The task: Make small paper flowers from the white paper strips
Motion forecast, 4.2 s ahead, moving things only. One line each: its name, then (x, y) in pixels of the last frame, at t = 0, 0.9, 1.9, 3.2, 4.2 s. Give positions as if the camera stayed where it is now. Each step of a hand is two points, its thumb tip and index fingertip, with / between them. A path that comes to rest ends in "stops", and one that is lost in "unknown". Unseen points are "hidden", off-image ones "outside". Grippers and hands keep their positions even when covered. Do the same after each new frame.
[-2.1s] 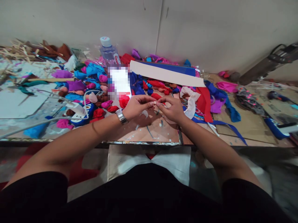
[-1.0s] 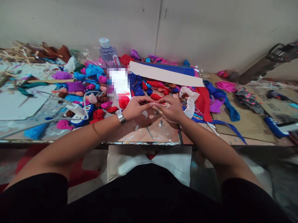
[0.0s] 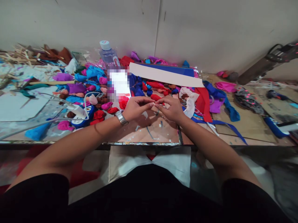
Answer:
crinkled white paper strip: (190, 104) (189, 100) (159, 96) (161, 94) (174, 98)
left hand: (155, 105)/(155, 102) (150, 97)/(147, 96) (144, 91)/(141, 92) (135, 84)/(132, 87) (145, 94)/(144, 94)
right hand: (154, 105)/(156, 105) (157, 105)/(158, 97) (165, 97)/(161, 88) (167, 93)/(167, 89) (182, 96)/(180, 93)

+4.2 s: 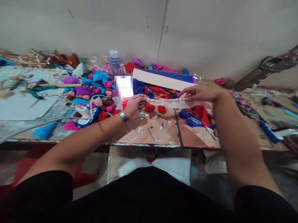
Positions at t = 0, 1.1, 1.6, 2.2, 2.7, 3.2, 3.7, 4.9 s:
crinkled white paper strip: (175, 103) (190, 111) stops
left hand: (147, 98)/(146, 98) (155, 107)/(154, 104) (156, 107)/(155, 106) (158, 110)/(156, 107) (158, 111)/(154, 106) (158, 111)/(155, 105) (160, 112)/(157, 109) (158, 109)/(155, 106)
right hand: (182, 101)/(180, 98) (155, 107)/(156, 109) (156, 108)/(157, 109) (156, 108)/(157, 109) (155, 110)/(154, 108) (156, 109)/(155, 110) stops

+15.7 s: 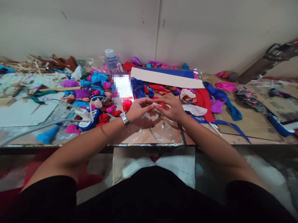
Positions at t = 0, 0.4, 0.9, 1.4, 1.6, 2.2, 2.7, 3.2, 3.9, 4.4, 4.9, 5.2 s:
right hand: (155, 107)/(153, 103) (157, 105)/(156, 102) (157, 105)/(157, 102) (157, 106)/(157, 102) (157, 106)/(157, 102) (154, 109)/(155, 105) (156, 106)/(158, 106) (155, 107)/(158, 106) (155, 108)/(156, 104) (156, 107)/(157, 107) (156, 107)/(154, 104) (156, 107)/(154, 105)

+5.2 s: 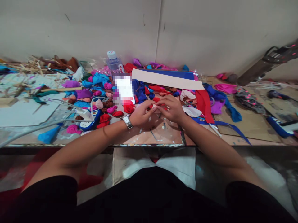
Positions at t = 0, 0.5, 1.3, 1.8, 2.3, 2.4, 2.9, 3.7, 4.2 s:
crinkled white paper strip: (189, 111) (190, 111) (155, 107) (155, 106) (155, 107) (155, 106) (155, 104) (156, 108) (155, 108)

